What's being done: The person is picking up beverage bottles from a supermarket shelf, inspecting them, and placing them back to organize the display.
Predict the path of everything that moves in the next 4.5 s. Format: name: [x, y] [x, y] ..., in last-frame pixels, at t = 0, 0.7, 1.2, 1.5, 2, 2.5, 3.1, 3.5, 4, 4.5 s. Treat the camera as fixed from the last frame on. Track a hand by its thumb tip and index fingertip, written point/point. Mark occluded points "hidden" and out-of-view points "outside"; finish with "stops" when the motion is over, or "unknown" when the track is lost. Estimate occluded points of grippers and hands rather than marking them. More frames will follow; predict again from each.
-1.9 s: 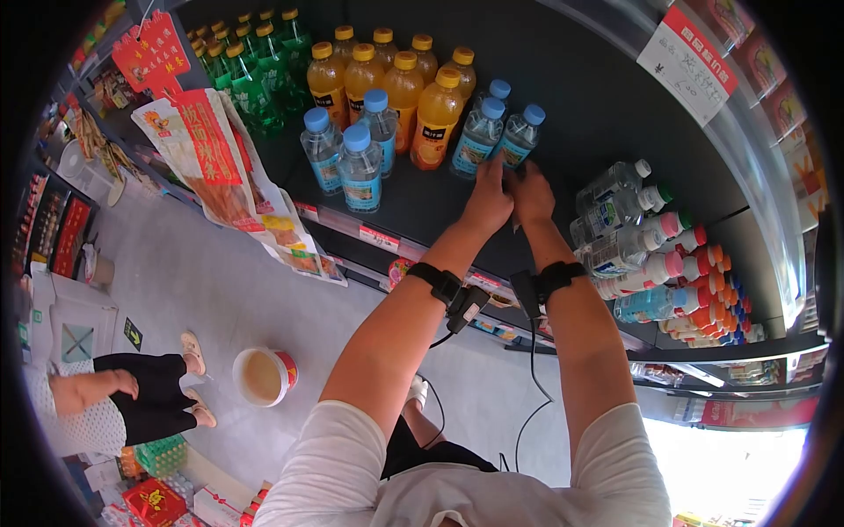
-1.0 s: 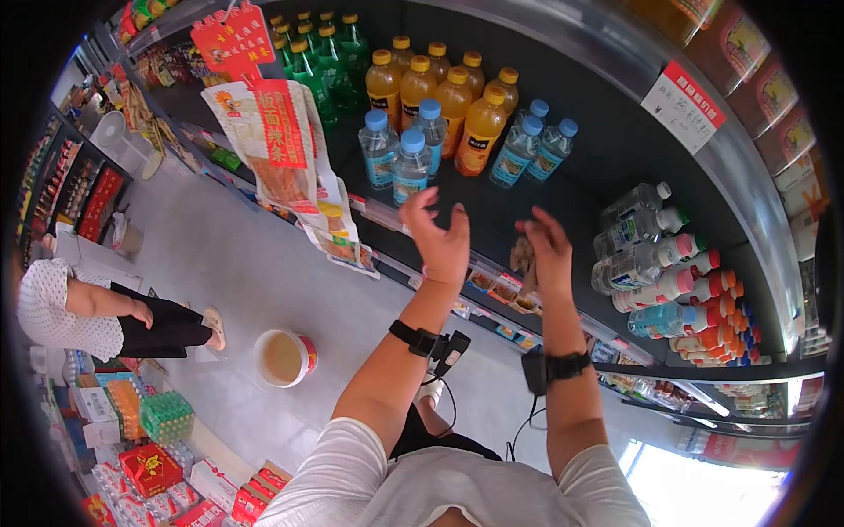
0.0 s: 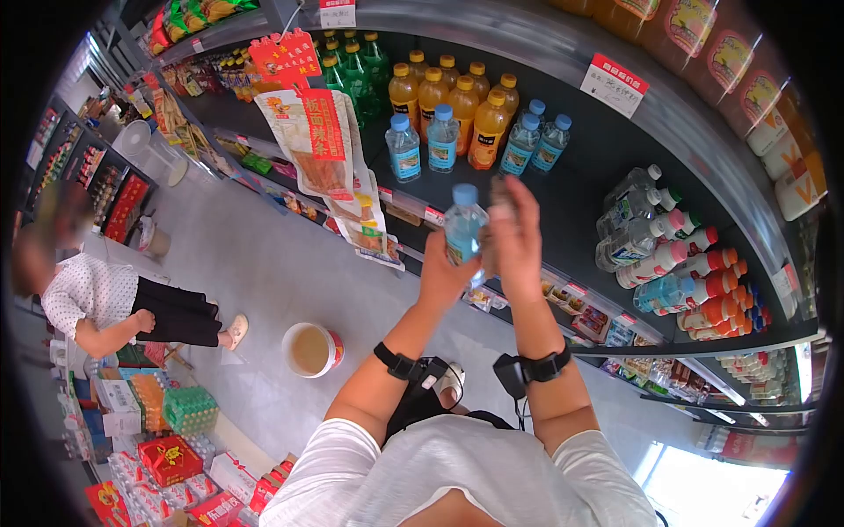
small water bottle with blue cap and label: [463, 231] [458, 311] [420, 309] [388, 322] [357, 345] [349, 346] [297, 339] [363, 325] [455, 272] [516, 242]
brown cleaning cloth: [493, 231] [481, 292] [443, 322] [418, 350] [370, 349] [365, 360] [363, 387] [400, 371] [512, 330] [518, 291]
left hand: [480, 256]/[457, 228] [453, 337]/[477, 302] [436, 336]/[421, 294] [405, 344]/[384, 307] [373, 367]/[350, 326] [357, 384]/[364, 317] [301, 367]/[316, 306] [391, 354]/[354, 293] [471, 283]/[454, 254] [502, 249]/[497, 229]
right hand: [489, 211]/[503, 181] [473, 252]/[448, 241] [421, 298]/[412, 256] [385, 310]/[372, 281] [379, 309]/[364, 274] [363, 316]/[356, 287] [367, 355]/[362, 326] [406, 325]/[383, 330] [507, 298]/[494, 284] [500, 282]/[516, 254]

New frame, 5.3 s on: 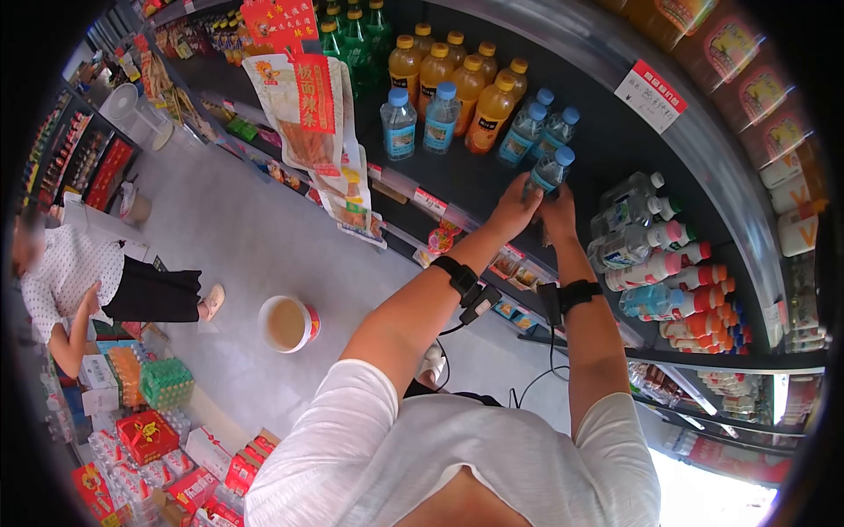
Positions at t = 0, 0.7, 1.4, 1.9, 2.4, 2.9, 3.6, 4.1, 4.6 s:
small water bottle with blue cap and label: [546, 177] [547, 151] stops
small water bottle with blue cap and label: [440, 119] [440, 119] [440, 119] [440, 118] [451, 162] [461, 247] [472, 248] [504, 300] [503, 234]
brown cleaning cloth: [543, 221] [541, 194] [537, 185] [453, 109] [475, 154] [465, 222] [511, 257] [517, 266] [544, 294]
left hand: [541, 190]/[529, 171] [515, 187]/[507, 171] [502, 172]/[492, 155] [440, 170]/[430, 147] [458, 184]/[425, 133] [483, 281]/[467, 228] [504, 301]/[477, 251] [512, 345]/[533, 324] [497, 236]/[531, 235]
right hand: [536, 191]/[544, 182] [535, 168]/[552, 157] [534, 170]/[549, 161] [436, 98]/[453, 77] [453, 148]/[464, 122] [458, 216]/[459, 202] [493, 261]/[518, 223] [554, 265]/[530, 233] [523, 310]/[546, 270]

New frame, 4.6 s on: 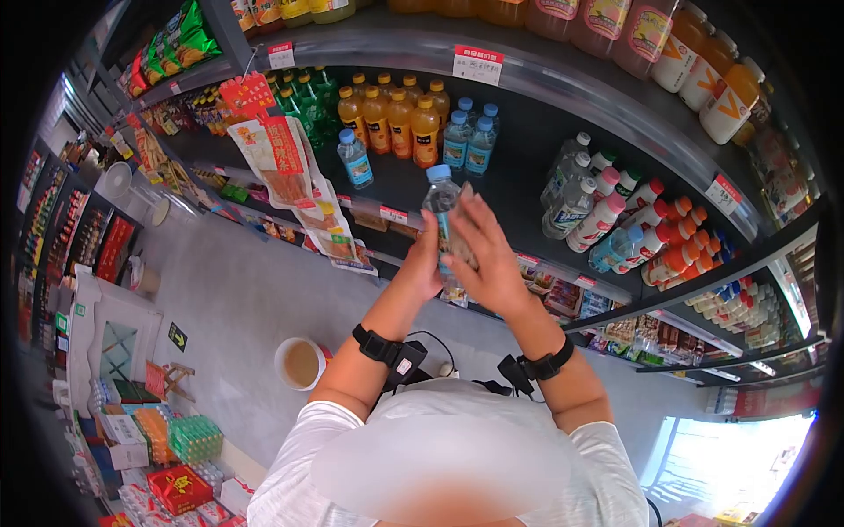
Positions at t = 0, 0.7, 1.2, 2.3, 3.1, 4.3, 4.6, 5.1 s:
small water bottle with blue cap and label: [444, 217] [423, 200] [463, 264] [544, 336] [506, 362] [486, 381] [482, 365] [486, 364]
brown cleaning cloth: [462, 237] [428, 259] [452, 330] [561, 373] [547, 386] [536, 404] [530, 386] [530, 378]
left hand: [422, 209]/[459, 208] [406, 190]/[427, 189] [423, 250]/[474, 245] [545, 322]/[570, 332] [523, 331]/[524, 374] [483, 384]/[512, 386] [481, 365]/[511, 362] [467, 372]/[507, 361]
right hand: [451, 256]/[454, 216] [419, 228]/[429, 212] [467, 293]/[443, 266] [533, 369]/[592, 347] [543, 368]/[554, 355] [530, 380]/[555, 369] [524, 358]/[548, 351] [524, 354]/[553, 346]

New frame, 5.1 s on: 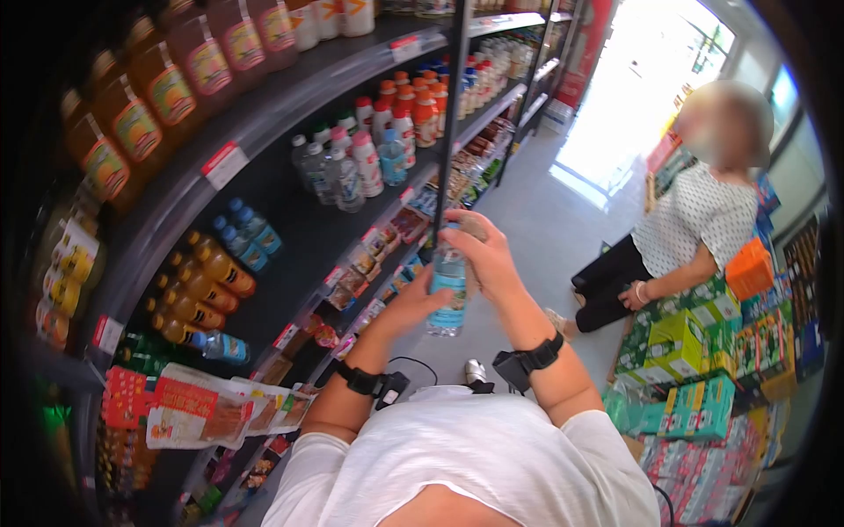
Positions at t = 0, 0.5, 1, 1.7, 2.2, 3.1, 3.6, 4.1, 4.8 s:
small water bottle with blue cap and label: [447, 283] [448, 284] [446, 271] [434, 254] [441, 250] [426, 243] [406, 224] [390, 264] [286, 277]
brown cleaning cloth: [470, 237] [473, 250] [471, 253] [453, 292] [454, 227] [431, 225] [441, 245] [430, 281] [355, 285]
left hand: [451, 291]/[450, 264] [468, 298]/[457, 267] [462, 285]/[451, 257] [450, 272]/[422, 234] [455, 265]/[431, 238] [422, 246]/[419, 228] [394, 223]/[399, 217] [408, 263]/[369, 259] [303, 276]/[280, 277]
right hand: [450, 234]/[450, 215] [451, 243]/[455, 223] [472, 228]/[463, 216] [455, 249]/[431, 262] [437, 232]/[457, 200] [434, 218]/[419, 219] [441, 259]/[427, 223] [414, 263]/[401, 268] [345, 278]/[332, 272]

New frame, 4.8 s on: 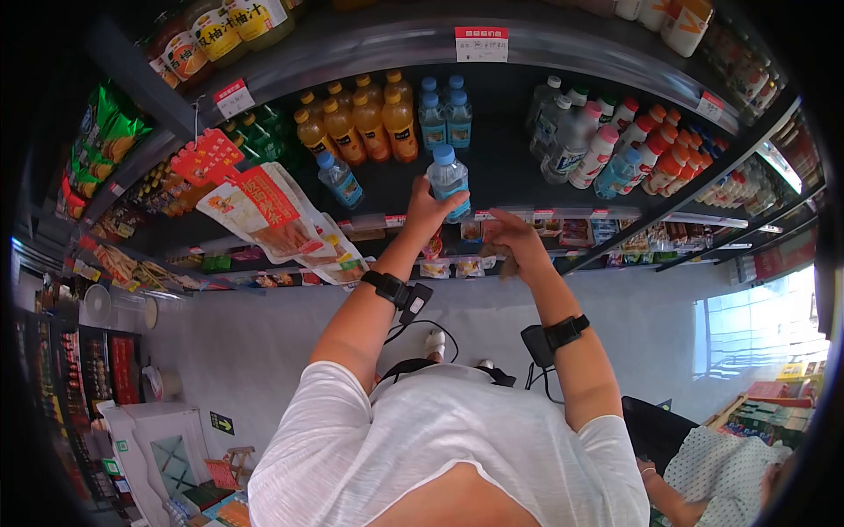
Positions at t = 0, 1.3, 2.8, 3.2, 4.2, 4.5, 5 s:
small water bottle with blue cap and label: [450, 183] [496, 142] [482, 116] [481, 106] stops
small water bottle with blue cap and label: [340, 180] [340, 180] [340, 180] [340, 180] [336, 179] [364, 178] [491, 226]
brown cleaning cloth: [497, 245] [506, 170] [483, 160] [469, 183] [469, 199] [473, 202] [511, 194]
left hand: [464, 196]/[443, 176] [492, 163]/[480, 140] [472, 149]/[461, 135] [420, 178]/[413, 162] [358, 181]/[316, 186] [385, 183]/[365, 178] [507, 255]/[489, 222]
right hand: [496, 232]/[490, 216] [496, 164]/[511, 146] [480, 133]/[494, 121] [464, 158]/[475, 148] [475, 167]/[474, 166] [490, 177]/[479, 181] [498, 194]/[502, 168]

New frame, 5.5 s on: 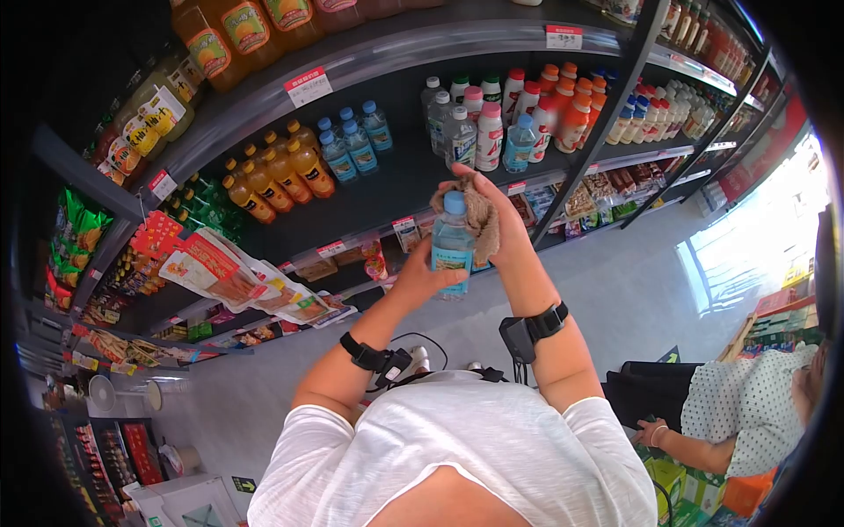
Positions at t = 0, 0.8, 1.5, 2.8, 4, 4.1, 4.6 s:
small water bottle with blue cap and label: [452, 246] [482, 254] [495, 251] [439, 222] [384, 165] [386, 162] [383, 145]
brown cleaning cloth: [477, 219] [501, 274] [518, 265] [473, 264] [404, 181] [404, 177] [402, 158]
left hand: [465, 274]/[453, 238] [484, 258]/[499, 242] [518, 277]/[496, 242] [466, 247]/[435, 212] [393, 179]/[370, 165] [393, 176]/[372, 163] [396, 161]/[375, 151]
right hand: [479, 178]/[455, 167] [498, 264]/[495, 223] [527, 270]/[517, 245] [471, 247]/[462, 239] [397, 182]/[403, 168] [396, 178]/[403, 164] [392, 160]/[400, 149]

